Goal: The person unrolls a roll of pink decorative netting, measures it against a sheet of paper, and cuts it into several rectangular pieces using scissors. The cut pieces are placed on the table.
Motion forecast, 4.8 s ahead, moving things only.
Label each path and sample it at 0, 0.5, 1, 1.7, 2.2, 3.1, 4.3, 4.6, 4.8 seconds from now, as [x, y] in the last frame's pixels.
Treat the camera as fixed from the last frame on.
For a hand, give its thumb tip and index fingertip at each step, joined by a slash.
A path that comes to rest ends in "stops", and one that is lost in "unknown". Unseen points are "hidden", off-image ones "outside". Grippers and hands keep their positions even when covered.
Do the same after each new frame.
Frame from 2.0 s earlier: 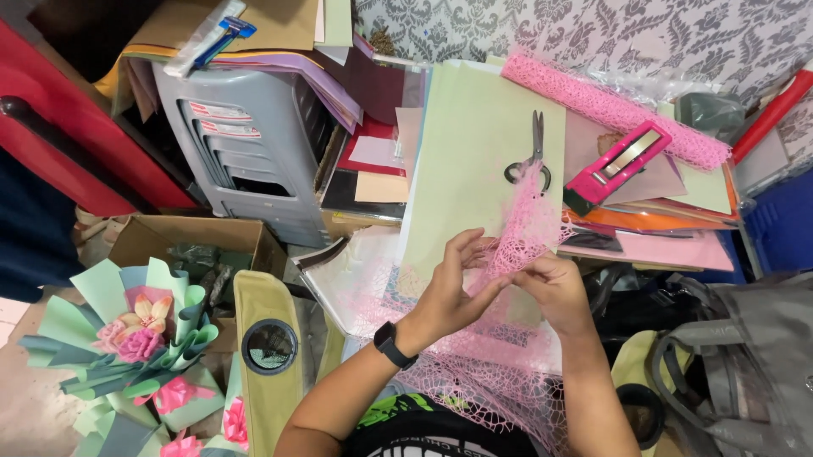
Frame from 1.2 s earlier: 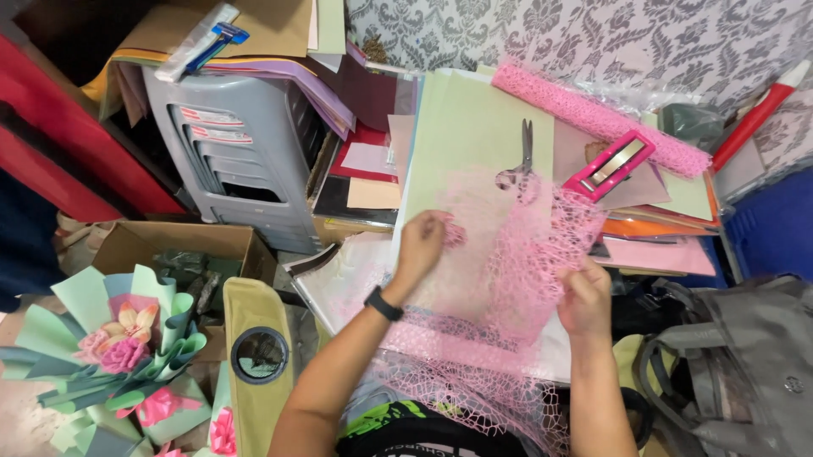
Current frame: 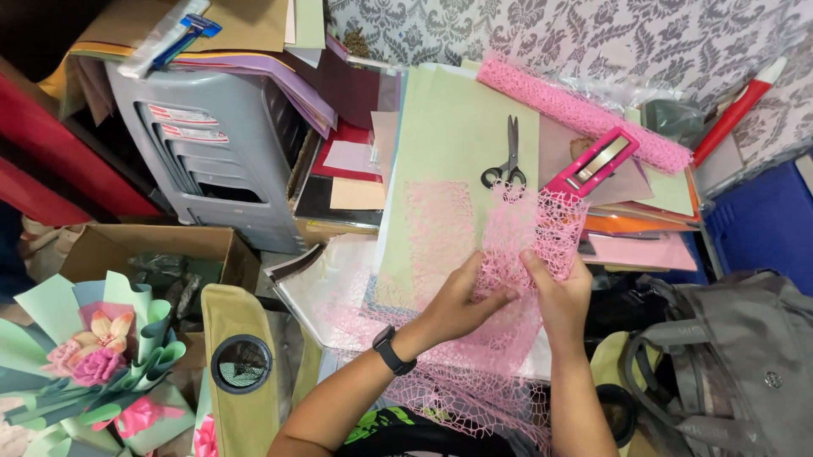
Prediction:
black-handled scissors: [509, 163] [509, 163] [510, 162] [582, 219] [517, 380] [515, 350] [493, 355] [484, 357] [485, 367]
folded pink netting piece: [531, 248] [498, 259] [435, 252] [423, 208] [400, 200] [435, 222] [428, 260] [426, 262] [428, 282]
left hand: [515, 294]/[497, 268] [480, 301]/[481, 274] [430, 268]/[438, 244] [439, 266]/[421, 209] [423, 257]/[401, 202] [445, 295]/[435, 235] [429, 329]/[428, 270] [420, 329]/[418, 268] [423, 343]/[420, 270]
right hand: [518, 250]/[534, 239] [490, 248]/[509, 240] [503, 176]/[512, 182] [551, 249]/[554, 229] [574, 422]/[512, 417] [585, 403]/[497, 400] [543, 406]/[470, 397] [508, 400]/[471, 400] [521, 405]/[467, 398]

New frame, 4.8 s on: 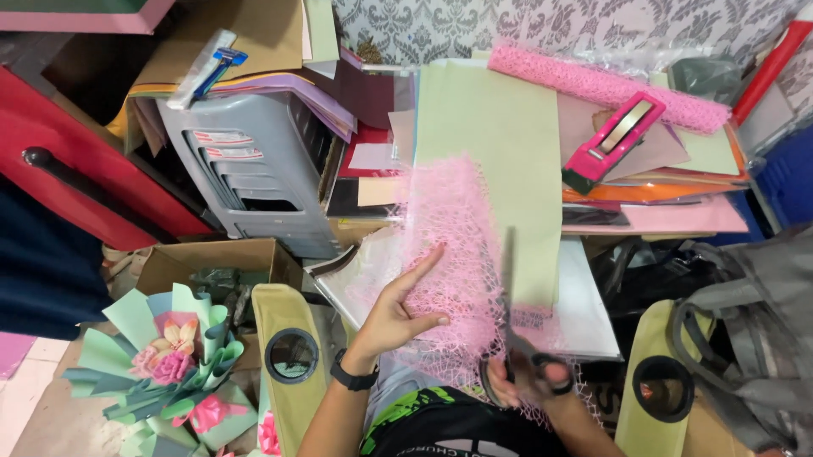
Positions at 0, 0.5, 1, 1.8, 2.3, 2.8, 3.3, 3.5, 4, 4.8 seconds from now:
black-handled scissors: [513, 338] [516, 322] [522, 312] [542, 289] [641, 249] [650, 187] [652, 177] stops
folded pink netting piece: [450, 260] [456, 275] [464, 298] [469, 317] [402, 285] [388, 227] [454, 228] [462, 223] [467, 222] [472, 239]
small pink netting rectangle: hidden hidden [465, 197] [465, 197] [465, 197] [465, 197] [465, 199] [465, 200] [466, 202] [477, 214]
left hand: [450, 319]/[441, 250] [449, 335]/[447, 265] [446, 350]/[455, 279] [436, 363]/[454, 294] [393, 330]/[389, 258] [376, 284]/[360, 224] [447, 247]/[433, 201] [454, 242]/[436, 193] [461, 253]/[452, 205] [426, 262]/[389, 215]
right hand: [555, 375]/[501, 373] [546, 362]/[502, 333] [567, 351]/[503, 337] [574, 318]/[529, 324] [604, 267]/[602, 282] [617, 199]/[632, 219] [503, 235]/[509, 217] [507, 246]/[514, 219] [501, 236]/[509, 235] [492, 253]/[498, 240]

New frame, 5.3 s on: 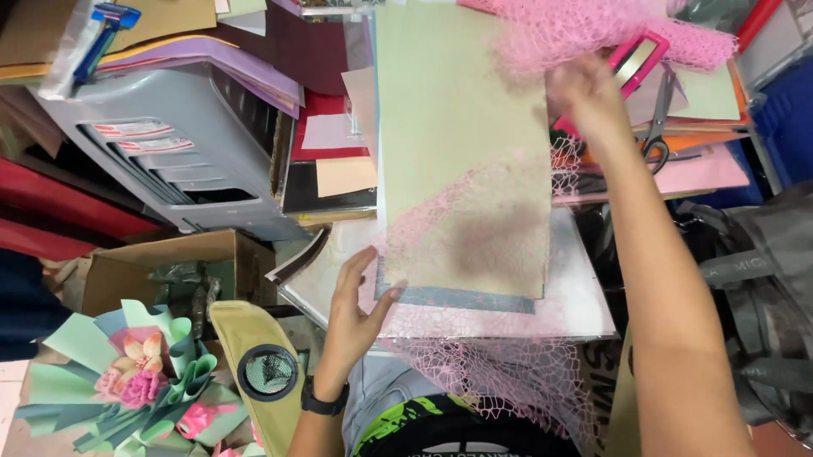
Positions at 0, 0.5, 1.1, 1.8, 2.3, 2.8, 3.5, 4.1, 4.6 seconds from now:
folded pink netting piece: [565, 28] [543, 63] stops
large pink netting sheet: [483, 298] [474, 332] [498, 326] [491, 289] [483, 238] [479, 243] [484, 243] [485, 243] [502, 253]
left hand: [394, 289]/[375, 252] [377, 317]/[359, 252] [447, 313]/[463, 307] [432, 262]/[449, 247] [402, 250]/[386, 230] [394, 224]/[392, 217] [397, 218]/[394, 213] [404, 244]/[379, 230] [414, 291]/[412, 234]
right hand: [558, 80]/[575, 66] [538, 326]/[528, 286] [551, 439]/[523, 401] [522, 228]/[520, 219] [495, 176]/[484, 163] [495, 201]/[486, 161] [535, 184]/[525, 174] [526, 193]/[520, 181] [572, 208]/[568, 210]

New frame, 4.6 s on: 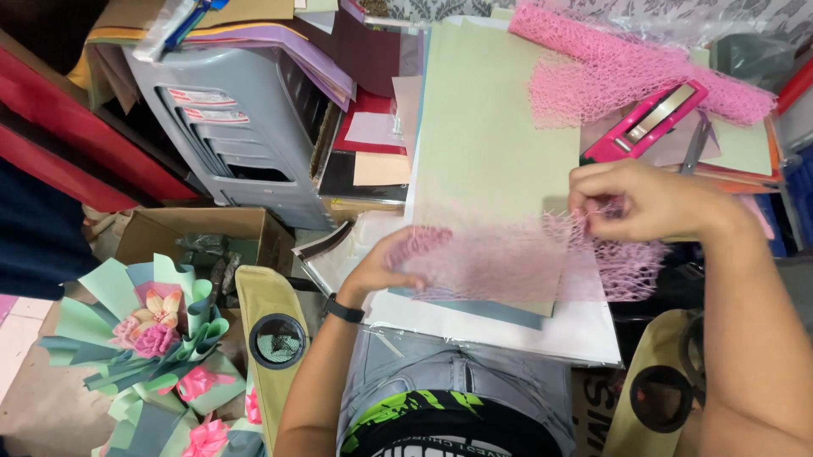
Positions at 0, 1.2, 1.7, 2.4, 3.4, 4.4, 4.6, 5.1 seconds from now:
black-handled scissors: [695, 150] [695, 150] [695, 150] [670, 169] [543, 329] [535, 283] [538, 275] [533, 283]
large pink netting sheet: [521, 256] [483, 195] [485, 196] [437, 185] [443, 161] [451, 182] [450, 183] [450, 197]
left hand: [430, 284]/[436, 229] [449, 261]/[463, 261] [467, 254]/[476, 248] [422, 233]/[425, 223] [451, 209]/[458, 206] [451, 237]/[460, 229] [449, 241]/[458, 232] [442, 255]/[450, 245]
right hand: [594, 226]/[590, 226] [537, 256]/[524, 249] [506, 251]/[512, 251] [643, 176]/[667, 199] [579, 351]/[519, 361] [567, 295]/[497, 308] [572, 288]/[495, 296] [550, 298]/[498, 312]

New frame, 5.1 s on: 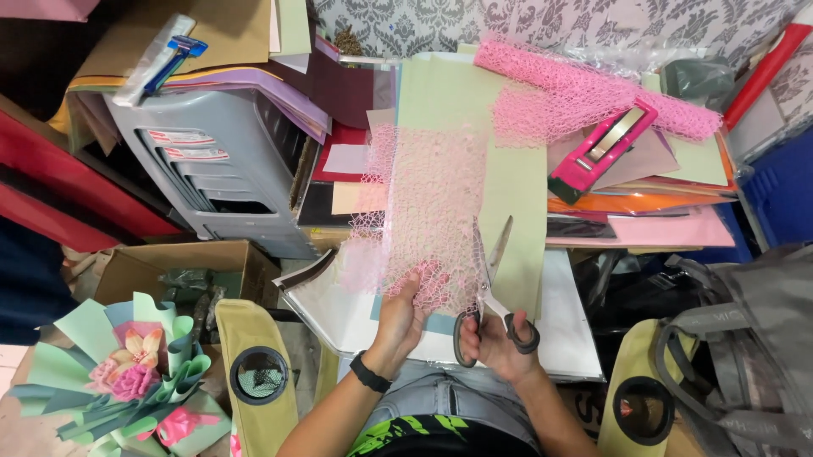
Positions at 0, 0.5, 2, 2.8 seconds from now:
black-handled scissors: [489, 297] [488, 288] [497, 280] [523, 267]
large pink netting sheet: [422, 218] [423, 226] [432, 233] [438, 247]
left hand: [417, 275]/[426, 265] [409, 283]/[417, 274] [403, 295]/[410, 289] [385, 308]/[394, 302]
right hand: [522, 312]/[474, 329] [513, 299]/[474, 318] [513, 285]/[479, 305] [528, 276]/[503, 289]

